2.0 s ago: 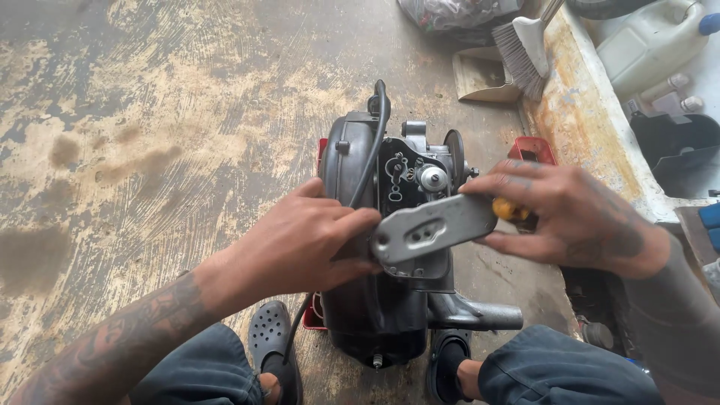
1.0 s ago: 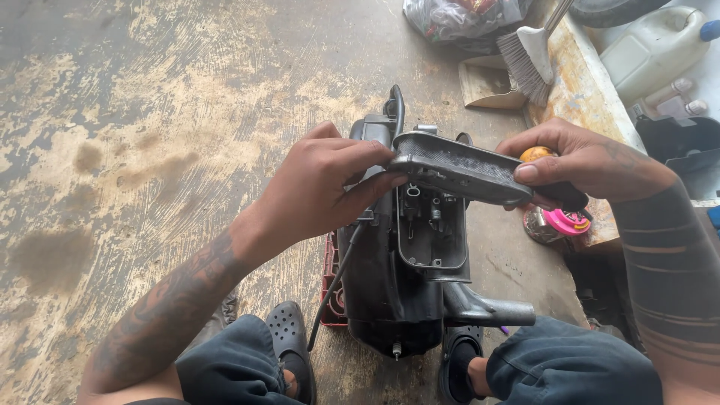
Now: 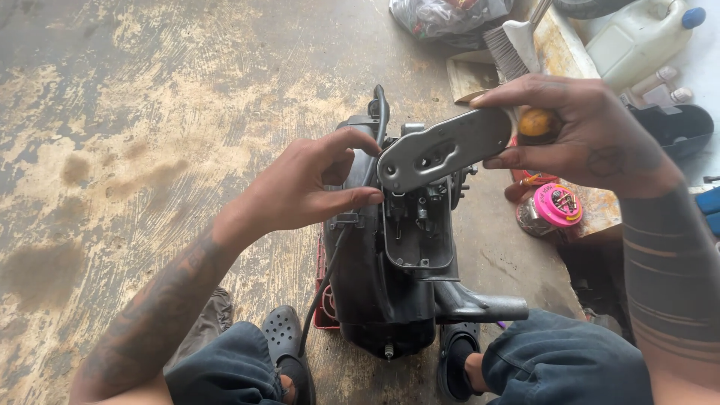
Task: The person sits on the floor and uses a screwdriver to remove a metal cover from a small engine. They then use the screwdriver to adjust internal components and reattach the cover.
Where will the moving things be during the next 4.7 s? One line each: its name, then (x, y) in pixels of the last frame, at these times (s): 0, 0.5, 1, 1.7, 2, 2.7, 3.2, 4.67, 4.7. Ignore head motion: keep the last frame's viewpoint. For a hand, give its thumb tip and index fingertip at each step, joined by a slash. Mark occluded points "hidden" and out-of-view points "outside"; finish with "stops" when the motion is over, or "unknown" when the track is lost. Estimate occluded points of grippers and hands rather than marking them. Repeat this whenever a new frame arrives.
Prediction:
oval metal cover: (444, 150) (425, 157) (409, 153) (397, 166) (398, 168) (430, 145) (425, 148) (406, 202) (405, 202)
yellow and black screwdriver: (537, 129) (511, 130) (474, 127) (444, 132) (461, 127) (520, 118) (511, 138) (520, 224) (519, 224)
left hand: (379, 197)/(384, 156) (389, 217)/(375, 187) (393, 214)/(369, 194) (392, 219)/(369, 204) (377, 227)/(362, 201) (370, 150)/(390, 148) (365, 134)/(383, 138) (389, 152)/(402, 144) (389, 152)/(402, 145)
right hand: (495, 171)/(478, 108) (471, 155)/(440, 105) (444, 134)/(410, 93) (420, 148)/(386, 117) (429, 151)/(399, 113) (467, 143)/(473, 132) (455, 162)/(466, 143) (410, 249)/(413, 232) (408, 252)/(410, 233)

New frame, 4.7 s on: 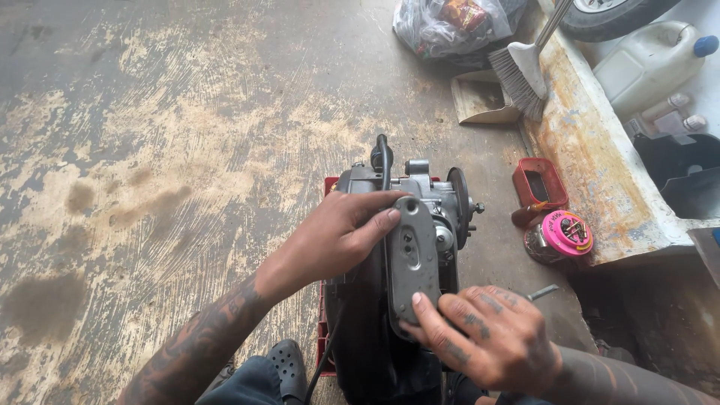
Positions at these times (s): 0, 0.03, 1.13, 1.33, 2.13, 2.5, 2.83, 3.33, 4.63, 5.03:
oval metal cover: (412, 266) (411, 265) (411, 270) (412, 269) (415, 253) (416, 249) (415, 248) (416, 246) (410, 240) (405, 250)
yellow and black screwdriver: (531, 297) (530, 297) (512, 293) (513, 294) (523, 278) (522, 273) (518, 270) (522, 269) (562, 240) (600, 247)
left hand: (394, 215)/(408, 199) (394, 215)/(408, 200) (391, 221)/(398, 206) (390, 221)/(398, 206) (395, 207)/(398, 196) (395, 207)/(396, 195) (393, 207)/(394, 194) (393, 209)/(392, 196) (411, 243)/(408, 205) (400, 249)/(395, 216)
right hand: (416, 314)/(419, 299) (414, 316)/(417, 301) (417, 325)/(420, 310) (424, 322)/(420, 311) (427, 309)/(424, 296) (429, 302)/(423, 292) (428, 298)/(422, 287) (434, 295)/(423, 285) (512, 246)/(525, 205) (556, 245)/(565, 220)

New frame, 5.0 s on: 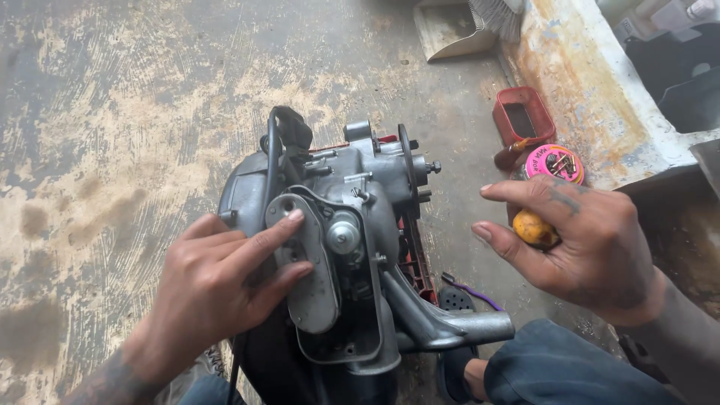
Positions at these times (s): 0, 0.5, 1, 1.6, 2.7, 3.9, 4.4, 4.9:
oval metal cover: (305, 264) (302, 291) (302, 291) (302, 291) (311, 266) (324, 278) stops
yellow and black screwdriver: (534, 228) (594, 237) (443, 315) (338, 333) (339, 251) (339, 264) (336, 265) (335, 255)
left hand: (304, 261)/(293, 223) (194, 284)/(210, 218) (299, 354)/(294, 322) (264, 330)/(266, 348) (306, 277)/(299, 211) (319, 279)/(305, 214) stops
right hand: (484, 231)/(490, 199) (539, 244)/(529, 218) (400, 324)/(390, 298) (282, 335)/(284, 328) (317, 260)/(318, 256) (332, 276)/(308, 260) (322, 258)/(329, 253) (303, 246)/(329, 234)

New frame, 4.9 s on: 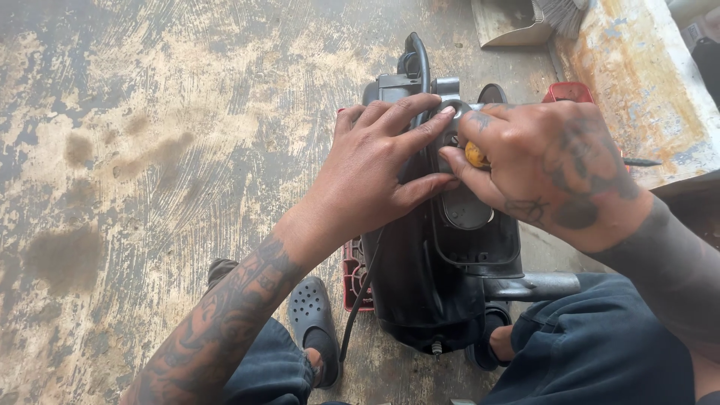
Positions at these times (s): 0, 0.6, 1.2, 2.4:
oval metal cover: (459, 186) (454, 170) (447, 174) (443, 169)
yellow and black screwdriver: (480, 155) (629, 62) outside outside
small metal screw: hidden (448, 148) (442, 149) (436, 108)
left hand: (453, 183)/(449, 116) (447, 179)/(446, 141) (439, 165)/(437, 150) (426, 112)/(428, 99)
right hand: (448, 144)/(476, 136) (669, 84)/outside outside outside

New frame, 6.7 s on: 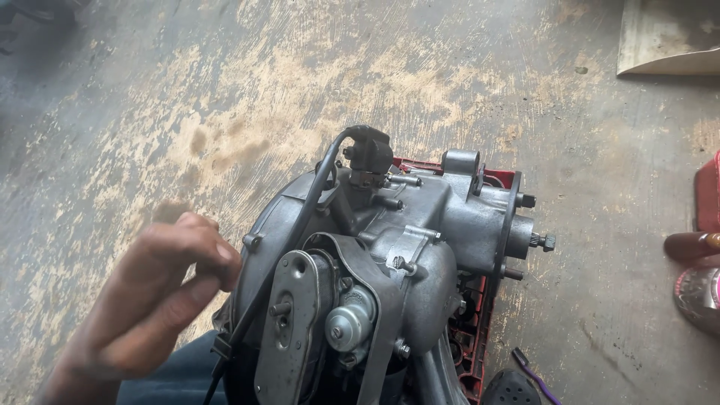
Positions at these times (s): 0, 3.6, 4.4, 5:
oval metal cover: (291, 328) (291, 328) (289, 329) (274, 340)
yellow and black screwdriver: hidden hidden outside (332, 279)
left hand: (211, 293)/(227, 261) (272, 329)/(271, 320) (282, 364)/(282, 278) outside/(257, 262)

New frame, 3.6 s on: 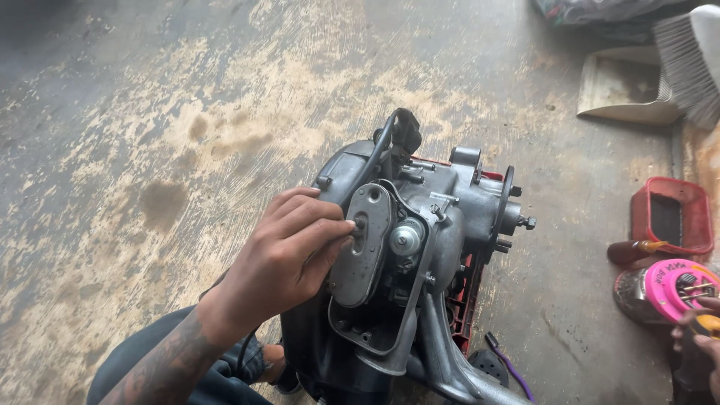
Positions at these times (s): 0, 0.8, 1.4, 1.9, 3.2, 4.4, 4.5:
oval metal cover: (362, 244) (360, 246) (350, 250) (349, 253) (339, 252) stops
yellow and black screwdriver: hidden (631, 334) (414, 200) (414, 199) (444, 224) (421, 200) (420, 200)
left hand: (347, 242)/(350, 233) (352, 274)/(362, 200) (349, 320)/(353, 177) (347, 327)/(357, 185) (338, 323)/(350, 180) (335, 316)/(348, 186) (336, 315)/(347, 187)

